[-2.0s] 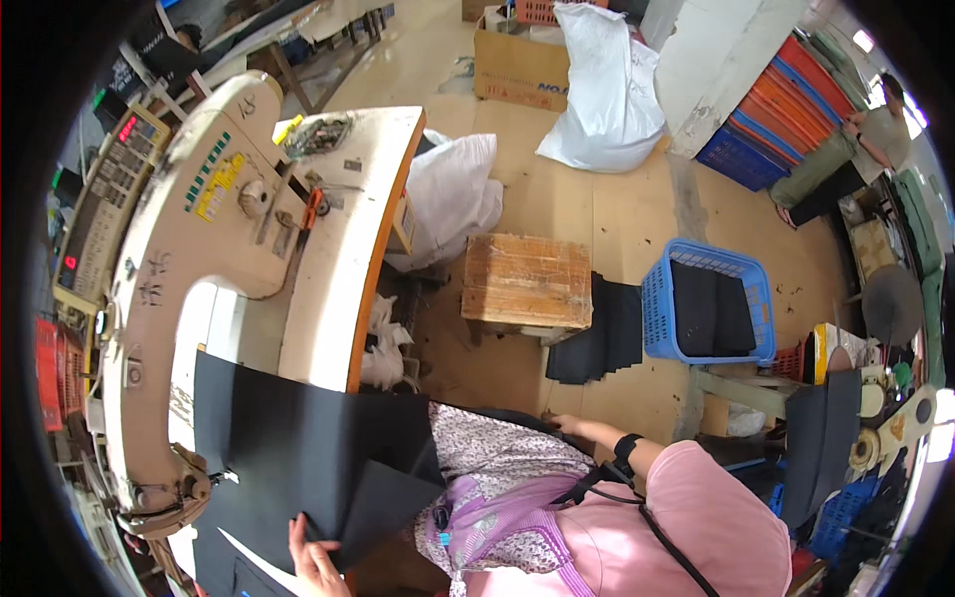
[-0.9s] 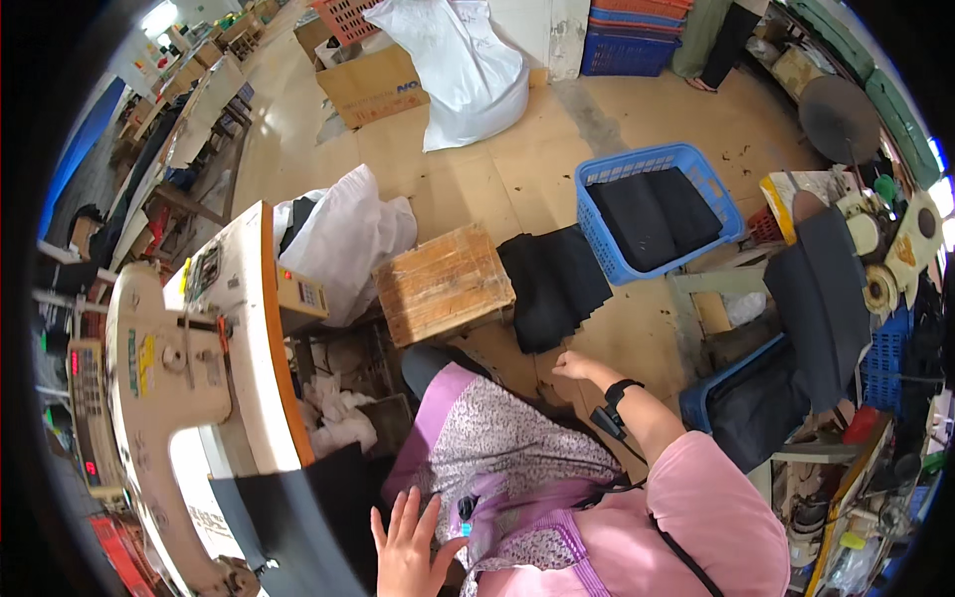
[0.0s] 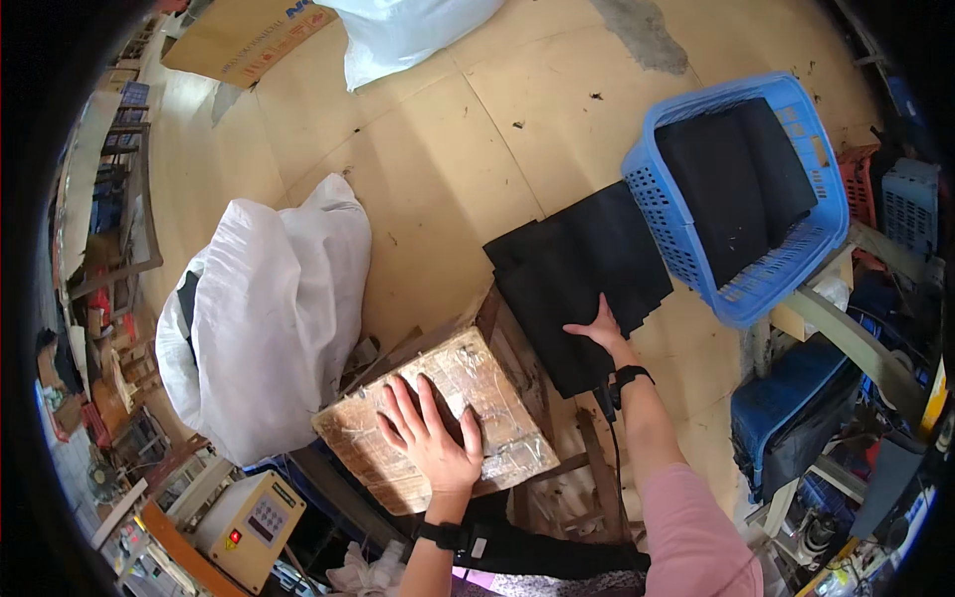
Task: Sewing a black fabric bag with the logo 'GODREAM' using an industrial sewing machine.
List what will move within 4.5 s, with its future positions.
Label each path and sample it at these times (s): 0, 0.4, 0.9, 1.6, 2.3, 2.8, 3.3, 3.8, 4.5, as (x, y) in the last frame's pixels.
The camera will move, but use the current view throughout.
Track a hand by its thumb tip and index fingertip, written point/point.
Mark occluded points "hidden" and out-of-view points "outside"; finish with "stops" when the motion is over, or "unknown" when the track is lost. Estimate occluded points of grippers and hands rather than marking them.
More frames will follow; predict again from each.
thick stack of black fabric panels: (575, 291) (561, 305) (580, 326) (708, 432) (700, 457) (692, 577) (458, 432) (418, 425) (372, 449)
left hand: (463, 412)/(417, 378) (461, 414)/(413, 380) (471, 408)/(424, 374) (562, 447)/(526, 381) outside outside (357, 487)/(419, 433) (410, 459)/(383, 443) (342, 507)/(320, 488)
right hand: (566, 329)/(606, 292) (561, 335)/(575, 317) (601, 368)/(605, 341) (727, 506)/(727, 432) (729, 523)/(713, 487) (734, 550)/(742, 503) (490, 445)/(537, 401) (460, 458)/(499, 376) (500, 421)/(505, 383)

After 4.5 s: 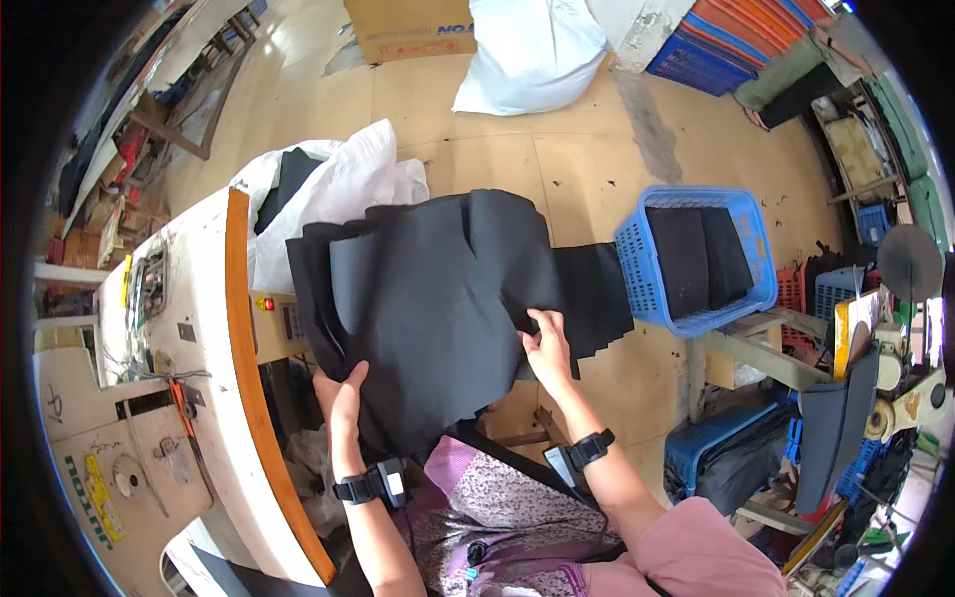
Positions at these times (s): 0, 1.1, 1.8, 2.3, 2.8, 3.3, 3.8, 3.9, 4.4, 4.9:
thick stack of black fabric panels: (425, 313) (383, 320) (367, 322) (362, 328) (371, 328) (293, 329) (381, 236) (507, 251) (471, 302) (462, 296)
left hand: (364, 362)/(341, 348) (320, 399)/(275, 377) (308, 415)/(232, 394) (299, 418)/(228, 399) (292, 413)/(241, 401) (228, 511)/(227, 473) (314, 523)/(296, 479) (391, 379)/(412, 336) (438, 323)/(422, 313) (410, 326)/(364, 295)
right hand: (517, 337)/(529, 310) (501, 331)/(529, 302) (434, 357)/(449, 310) (456, 362)/(448, 327) (396, 374)/(399, 325) (406, 379)/(405, 342) (450, 406)/(456, 373) (479, 425)/(483, 392) (435, 362)/(442, 335) (519, 422)/(518, 418)

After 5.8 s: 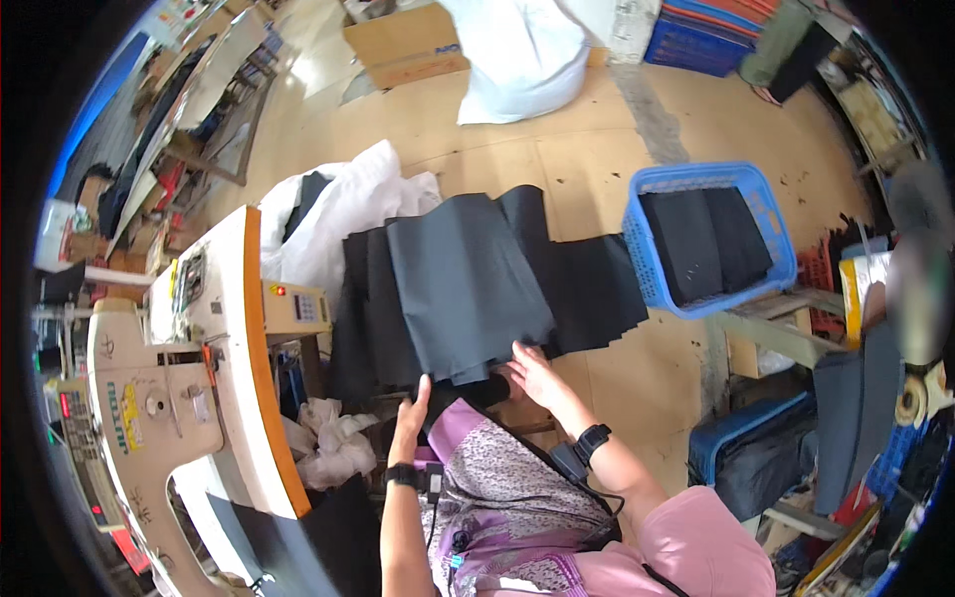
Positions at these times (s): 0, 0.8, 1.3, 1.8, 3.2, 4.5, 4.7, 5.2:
wooden stool: hidden hidden hidden hidden (508, 266) (494, 255) (489, 256) (479, 278)
thick stack of black fabric panels: (448, 296) (479, 312) (471, 317) (461, 314) (734, 254) (723, 280) stops
thin stack of black fabric panels: (594, 291) (594, 291) (594, 291) (594, 291) (594, 291) (594, 291) (568, 234) (620, 179)
left hand: (427, 378)/(411, 396) (431, 378)/(424, 382) (436, 397)/(421, 370) (428, 396)/(414, 374) (718, 297)/(741, 254) (465, 273)/(461, 278) stops
right hand: (513, 345)/(516, 346) (547, 331)/(569, 336) (524, 330)/(558, 313) (519, 325)/(547, 308) (757, 306)/(761, 305) (560, 343)/(589, 319) (576, 336)/(591, 317) (670, 298)/(670, 291)

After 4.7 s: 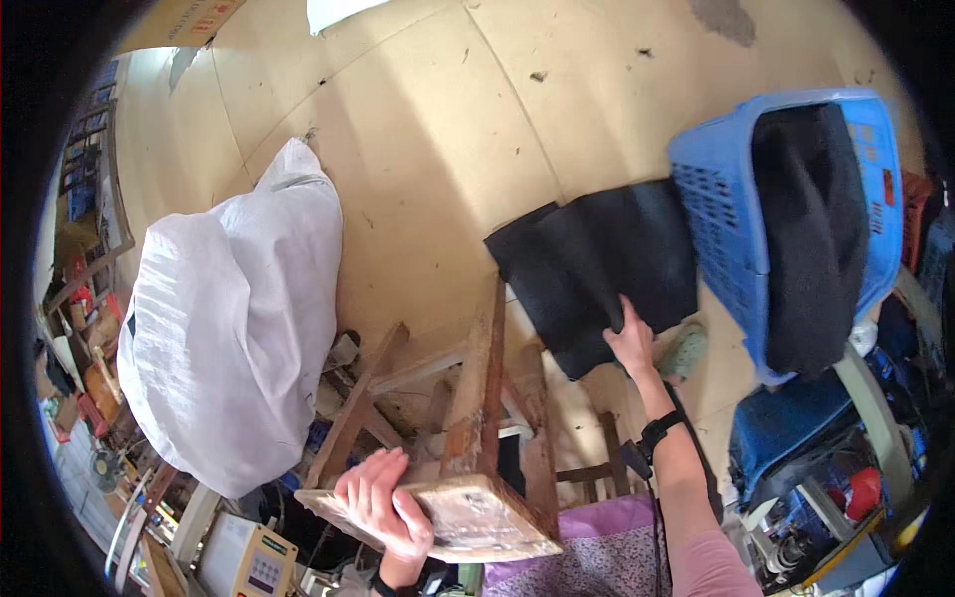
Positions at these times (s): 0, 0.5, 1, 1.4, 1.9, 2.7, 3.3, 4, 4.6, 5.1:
wooden stool: (436, 445) (435, 491) (438, 503) (453, 520) (485, 490) (461, 380) stops
blue plastic basket: (785, 231) (785, 231) (785, 231) (785, 231) (785, 231) (785, 231) (803, 223) (796, 194) (791, 188) (790, 188)
thin stack of black fabric panels: (597, 273) (837, 495) (831, 246) (822, 247) (822, 247) (822, 247) (822, 247) (822, 247) (800, 180) (786, 191)
left hand: (403, 485)/(401, 462) (405, 454)/(404, 448) (422, 436)/(420, 436) (474, 461)/(465, 479) (503, 529)/(465, 536) (497, 465)/(484, 448) (729, 361)/(691, 347) (653, 283)/(627, 271) (648, 217)/(625, 227) (658, 218)/(647, 237)
right hand: (605, 333)/(623, 294) (777, 518)/(784, 465) (821, 306)/(836, 258) (585, 400)/(580, 377) (550, 461)/(558, 428) (669, 441)/(664, 427) (792, 337)/(784, 334) (763, 321)/(756, 320) (855, 244)/(867, 234) (868, 237)/(868, 239)

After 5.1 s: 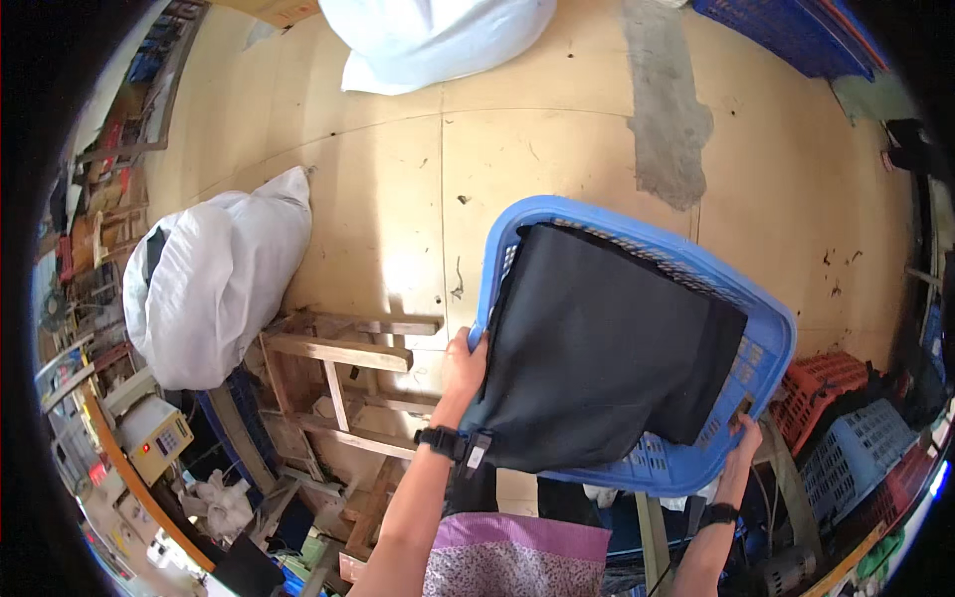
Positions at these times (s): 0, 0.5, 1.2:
blue plastic basket: (624, 346) (505, 462) (232, 464)
thin stack of black fabric panels: (582, 351) (471, 485) (227, 478)
left hand: (483, 333)/(474, 342) (375, 508)/(377, 507) (245, 481)/(246, 482)
right hand: (744, 409)/(744, 411) (789, 408)/(789, 410) (527, 456)/(539, 452)

